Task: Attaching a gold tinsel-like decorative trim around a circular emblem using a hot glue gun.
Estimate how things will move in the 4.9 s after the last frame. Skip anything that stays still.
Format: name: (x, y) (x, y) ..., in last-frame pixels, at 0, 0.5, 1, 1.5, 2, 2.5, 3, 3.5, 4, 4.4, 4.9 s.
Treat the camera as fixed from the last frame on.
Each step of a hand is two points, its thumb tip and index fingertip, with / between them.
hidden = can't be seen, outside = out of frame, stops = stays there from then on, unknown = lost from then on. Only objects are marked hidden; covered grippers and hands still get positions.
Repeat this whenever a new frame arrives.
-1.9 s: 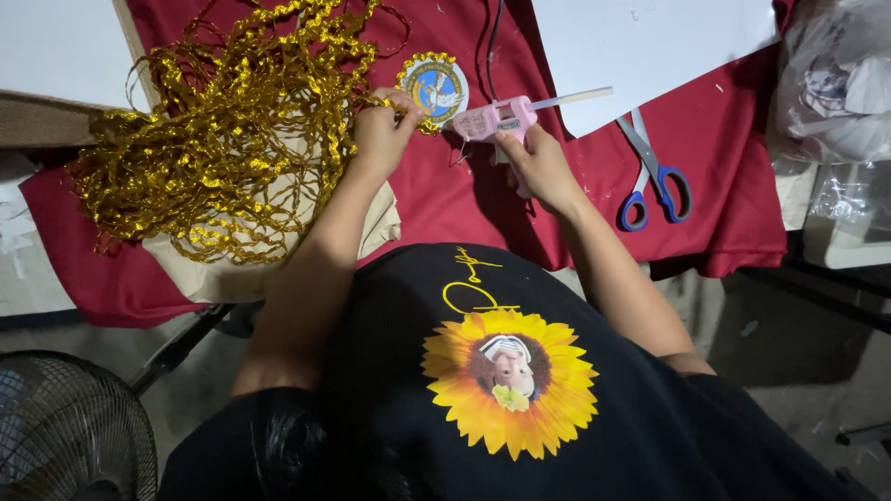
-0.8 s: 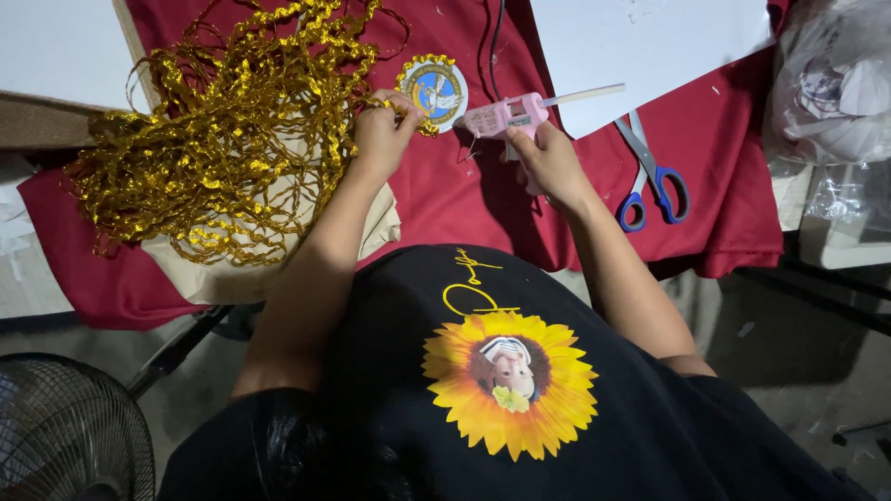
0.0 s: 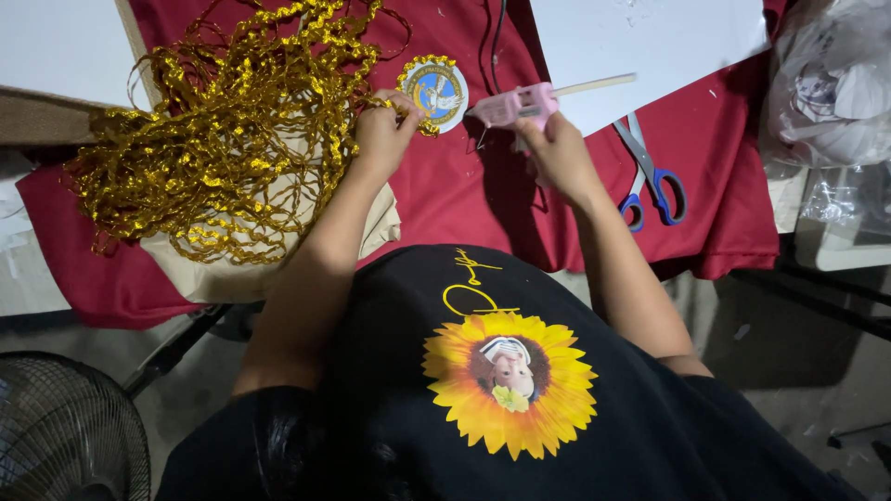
pink hot glue gun: (525, 107) (503, 118) (497, 117) (512, 112) (518, 109) (520, 107) (523, 104) (518, 107) (517, 107) (522, 101) (523, 96)
right hand: (521, 122)/(525, 133) (500, 130)/(504, 143) (494, 132)/(500, 137) (508, 126)/(510, 132) (513, 121)/(517, 136) (514, 120)/(520, 129) (516, 118)/(522, 128) (513, 119)/(515, 129) (512, 119)/(517, 129) (517, 115)/(526, 125) (516, 111)/(524, 119)

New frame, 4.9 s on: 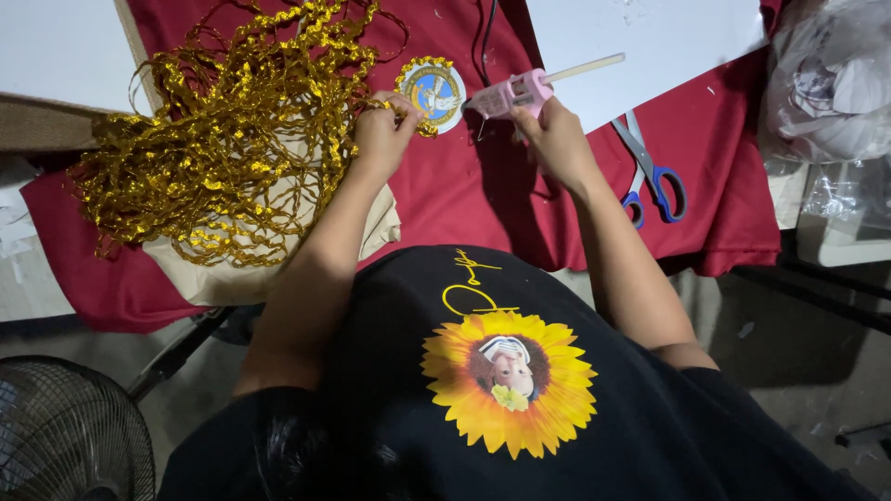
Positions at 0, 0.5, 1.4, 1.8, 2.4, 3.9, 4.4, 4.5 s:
pink hot glue gun: (522, 96) (515, 102) (520, 96) (519, 92) (648, 74) (656, 75) stops
left hand: (420, 113)/(414, 117) (419, 112)/(414, 115) (418, 111)/(413, 115) (419, 113)/(413, 116) (419, 113)/(413, 116) (428, 149)/(427, 143) (422, 159)/(424, 153) (425, 163)/(430, 154)
right hand: (515, 111)/(523, 119) (511, 117)/(518, 128) (516, 111)/(522, 120) (513, 107)/(525, 117) (668, 78)/(634, 89) (464, 140)/(464, 126) (461, 157)/(459, 146) (457, 163)/(459, 150)

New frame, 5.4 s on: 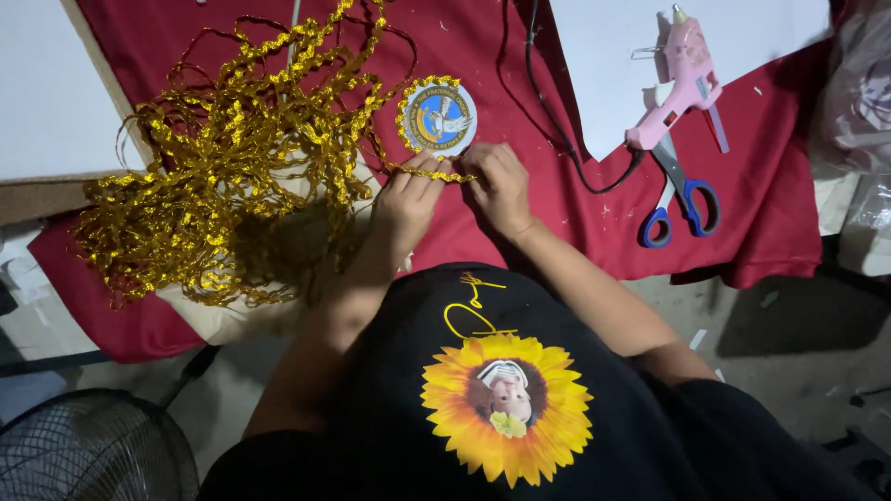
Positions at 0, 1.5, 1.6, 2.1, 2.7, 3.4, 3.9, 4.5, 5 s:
left hand: (434, 185)/(445, 164) (440, 184)/(449, 158) (441, 184)/(450, 158) (443, 180)/(454, 152) (444, 180)/(457, 148) (449, 179)/(461, 143) (450, 176)/(461, 138) stops
right hand: (466, 171)/(470, 163) (481, 150)/(479, 134) (481, 146)/(481, 131) (492, 121)/(497, 112) (491, 118)/(499, 110) (484, 112)/(488, 104) (479, 111)/(485, 101) (475, 112)/(489, 103) (496, 128)/(482, 115)

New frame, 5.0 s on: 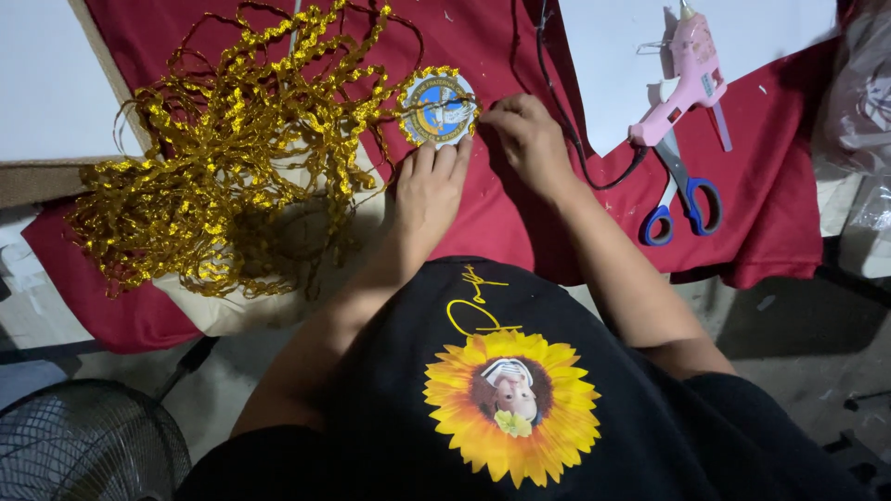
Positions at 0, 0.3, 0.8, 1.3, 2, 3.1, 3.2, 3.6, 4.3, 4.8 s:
left hand: (455, 174)/(465, 135) (455, 175)/(465, 135) (453, 177)/(464, 137) (431, 185)/(440, 162) (434, 185)/(442, 158) (440, 183)/(450, 151) (441, 183)/(451, 150) (441, 180)/(451, 147) (432, 159)/(437, 135) (406, 84)/(382, 70)
right hand: (500, 129)/(487, 115) (497, 137)/(480, 119) (495, 135)/(479, 117) (483, 172)/(463, 147) (464, 178)/(450, 148) (484, 164)/(470, 134) (478, 164)/(467, 135) (501, 129)/(502, 119) (493, 125)/(493, 129) (529, 95)/(523, 114)

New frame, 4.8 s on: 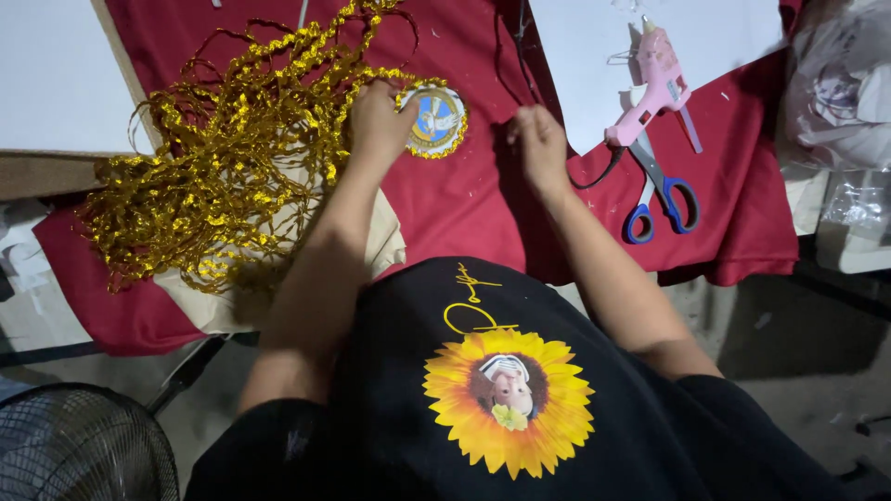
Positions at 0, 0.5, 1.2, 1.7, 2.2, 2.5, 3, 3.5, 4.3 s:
round blue and white eagle emblem: (432, 118) (416, 129) (409, 137) (408, 128) (429, 131) (426, 125) (445, 121) (448, 110) (465, 114)
left hand: (411, 101)/(389, 89) (393, 123)/(385, 115) (381, 134)/(386, 131) (388, 147)/(408, 141) (404, 137)/(409, 119) (395, 128)/(394, 103) (412, 126)/(405, 92) (420, 132)/(403, 93) (437, 143)/(424, 108)
right hand: (524, 110)/(519, 127) (491, 134)/(493, 132) (454, 124)/(456, 105) (649, 47)/(630, 56) (483, 123)/(469, 119) (484, 123)/(472, 122) (503, 116)/(494, 124) (539, 127)/(535, 133) (513, 132)/(501, 145)

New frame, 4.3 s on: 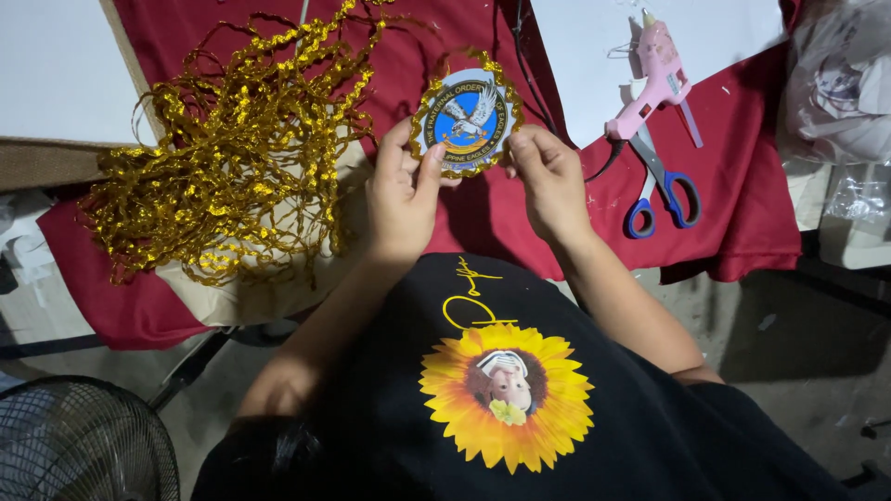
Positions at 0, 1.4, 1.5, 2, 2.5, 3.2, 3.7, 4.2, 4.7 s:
round blue and white eagle emblem: (466, 121) (489, 177) (486, 183) (494, 193) (503, 181) (502, 189) (501, 188) (507, 171) (498, 170)
left hand: (439, 150)/(426, 115) (457, 190)/(443, 152) (423, 168)/(407, 120) (486, 148)/(486, 146) (494, 156)/(500, 145) (506, 154)/(505, 147) (499, 150)/(494, 144) (477, 142)/(483, 138) (464, 137)/(470, 133)
right hand: (515, 139)/(502, 152) (539, 139)/(550, 119) (534, 143)/(546, 121) (542, 138)/(544, 131) (513, 152)/(517, 141) (512, 151)/(520, 145) (512, 160)/(528, 154) (690, 99)/(663, 124) (535, 156)/(531, 167)

